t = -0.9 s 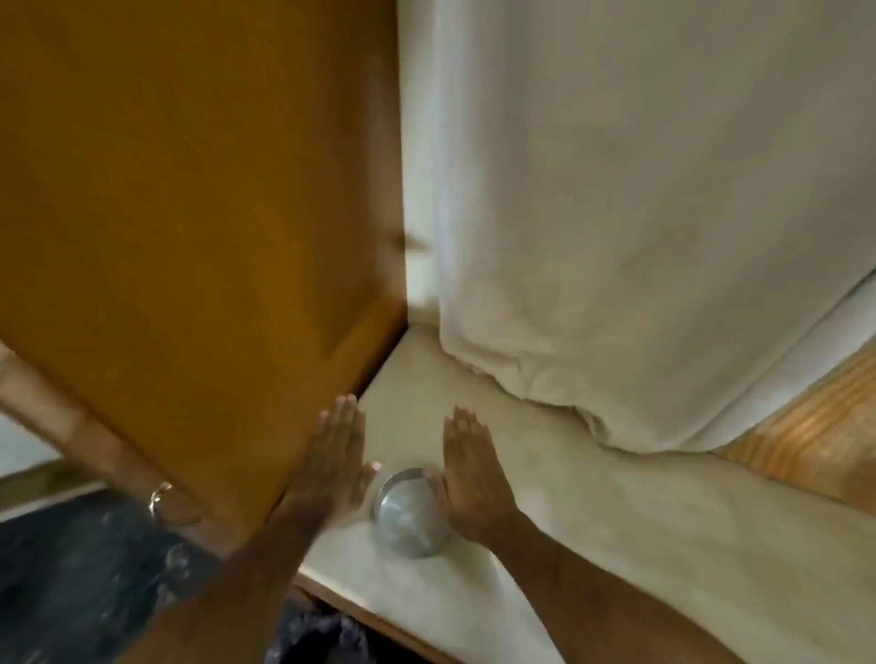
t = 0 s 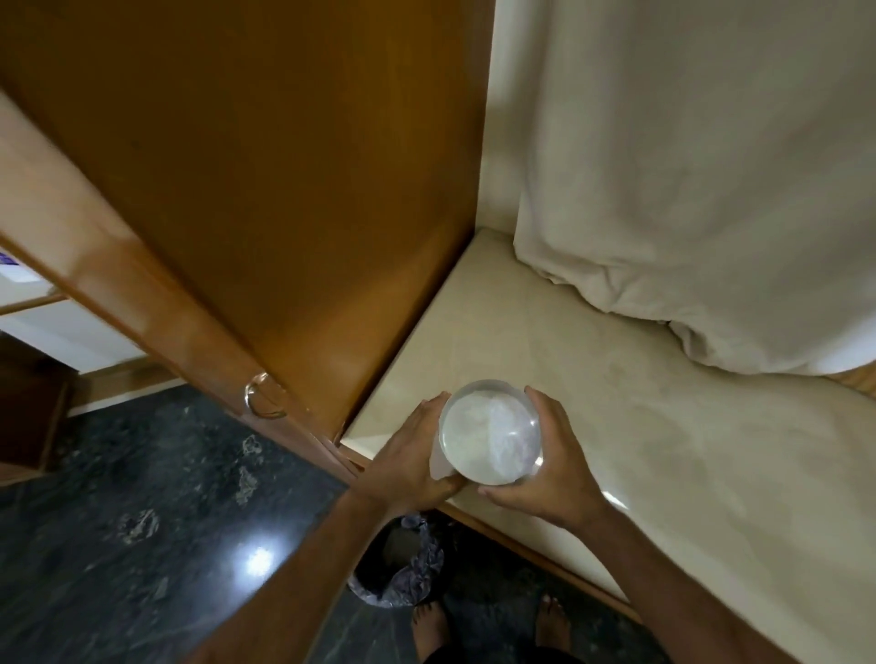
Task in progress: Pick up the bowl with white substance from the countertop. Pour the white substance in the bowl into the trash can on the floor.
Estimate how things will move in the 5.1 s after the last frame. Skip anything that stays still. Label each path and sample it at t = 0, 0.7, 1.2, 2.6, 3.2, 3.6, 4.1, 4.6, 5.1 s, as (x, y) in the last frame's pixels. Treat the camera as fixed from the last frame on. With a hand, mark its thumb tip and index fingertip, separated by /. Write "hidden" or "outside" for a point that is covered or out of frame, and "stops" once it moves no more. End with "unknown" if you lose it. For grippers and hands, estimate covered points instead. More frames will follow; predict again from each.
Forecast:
small steel bowl: (489, 433) (393, 603) (387, 563) (389, 536) (393, 537) (392, 541) (391, 538) (394, 552) (397, 546)
left hand: (479, 473)/(458, 394) (407, 630)/(370, 571) (384, 570)/(374, 583) (352, 528)/(365, 538) (354, 524)/(369, 535) (358, 534)/(369, 539) (362, 538)/(377, 539) (362, 545)/(377, 547) (368, 547)/(382, 548)
right hand: (476, 495)/(518, 386) (393, 663)/(408, 556) (379, 545)/(394, 561) (396, 533)/(403, 555) (400, 552)/(404, 556) (391, 550)/(410, 517) (383, 603)/(384, 541) (381, 577)/(390, 518) (383, 611)/(392, 552)

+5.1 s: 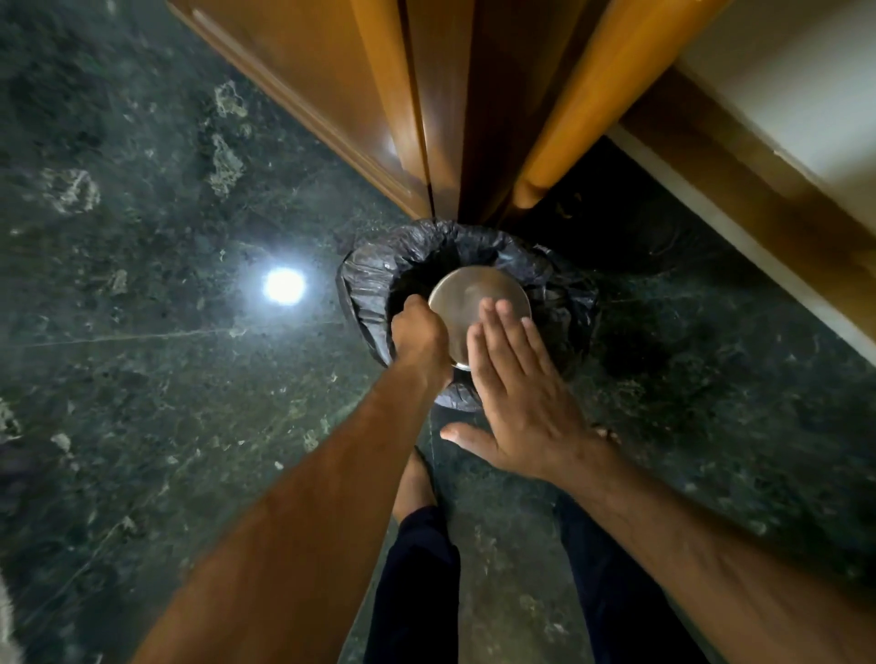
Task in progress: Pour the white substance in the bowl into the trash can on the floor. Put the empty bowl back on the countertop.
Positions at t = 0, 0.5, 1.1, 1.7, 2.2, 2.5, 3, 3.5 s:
small steel bowl: (478, 315) (473, 329) (481, 310) (490, 321) (516, 338) (482, 296) hidden hidden
left hand: (422, 302)/(446, 311) (427, 312)/(455, 320) (422, 302)/(451, 311) (429, 310)/(449, 321) (488, 321)/(478, 344) (420, 319)/(414, 275) unknown
right hand: (443, 423)/(476, 325) (427, 397)/(458, 292) (436, 380)/(467, 292) (445, 392)/(471, 304) (527, 299)/(518, 323) (539, 298)/(523, 293) unknown

